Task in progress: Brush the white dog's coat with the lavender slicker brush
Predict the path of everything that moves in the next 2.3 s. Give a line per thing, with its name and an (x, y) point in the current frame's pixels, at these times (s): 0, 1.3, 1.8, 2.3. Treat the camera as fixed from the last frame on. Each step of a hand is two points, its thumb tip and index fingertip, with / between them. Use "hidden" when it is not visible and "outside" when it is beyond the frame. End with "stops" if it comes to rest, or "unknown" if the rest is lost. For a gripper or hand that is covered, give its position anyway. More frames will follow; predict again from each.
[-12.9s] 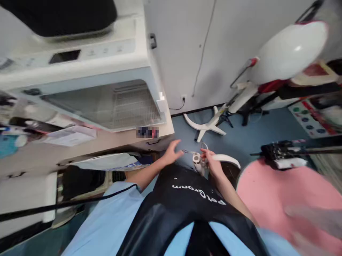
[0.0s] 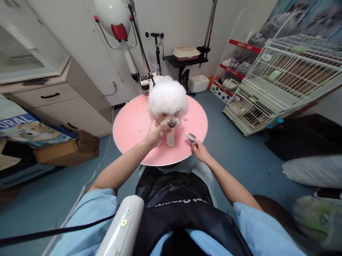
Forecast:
lavender slicker brush: (192, 139) (169, 120) (167, 126) (164, 131)
white handheld pet dryer: (122, 229) hidden (118, 250) (128, 196)
fluffy white dog: (167, 103) (161, 108) (160, 109) (160, 111)
right hand: (191, 145)/(191, 144) (166, 129)/(165, 126) (165, 135)/(163, 131) (162, 139)/(162, 134)

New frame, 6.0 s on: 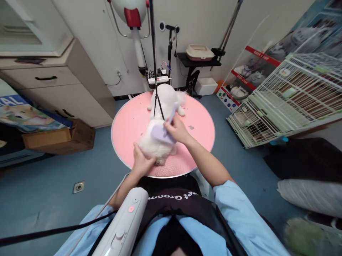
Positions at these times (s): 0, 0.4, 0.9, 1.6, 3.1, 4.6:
lavender slicker brush: (165, 129) (180, 121) (169, 129) (175, 135) (183, 125) (182, 137)
right hand: (168, 118)/(169, 117) (179, 117)/(180, 118) (167, 119)/(168, 121) (180, 121)/(180, 121) (180, 125)/(182, 126) (184, 134)/(184, 133)

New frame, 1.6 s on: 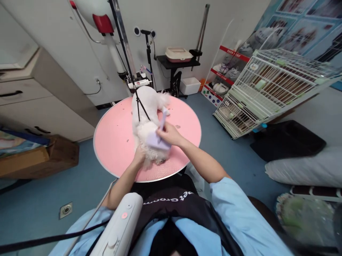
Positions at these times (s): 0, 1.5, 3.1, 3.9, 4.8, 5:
lavender slicker brush: (160, 137) (165, 125) (166, 138) (163, 135) (147, 137) (151, 124)
left hand: (152, 145)/(151, 142) (162, 153)/(155, 148) (150, 153)/(146, 148) (147, 151)/(146, 155) unknown
right hand: (162, 122)/(163, 122) (163, 126)/(165, 127) (167, 134)/(168, 133) (162, 135)/(163, 135) (149, 124)/(151, 123) (148, 124)/(150, 123)

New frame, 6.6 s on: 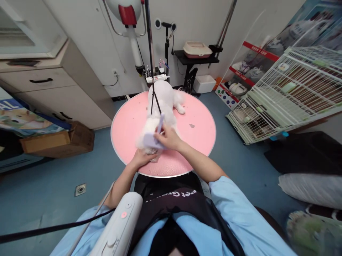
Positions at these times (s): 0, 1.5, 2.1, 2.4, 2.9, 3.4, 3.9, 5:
lavender slicker brush: (155, 137) (158, 136) (162, 132) (158, 145) (170, 134) (169, 134) (161, 139) (183, 142)
left hand: (156, 155)/(153, 141) (157, 155)/(148, 142) (152, 138)/(154, 136) (155, 138)/(156, 138) (155, 138)/(155, 142) (157, 139)/(158, 140) (156, 139)/(159, 140) (161, 139)/(157, 136)
right hand: (154, 132)/(157, 130) (157, 136)/(160, 134) (159, 134)/(163, 133) (161, 138)/(165, 136) (167, 136)/(170, 135) (167, 134)/(170, 133) (160, 140)/(165, 140) (186, 152)/(184, 141)

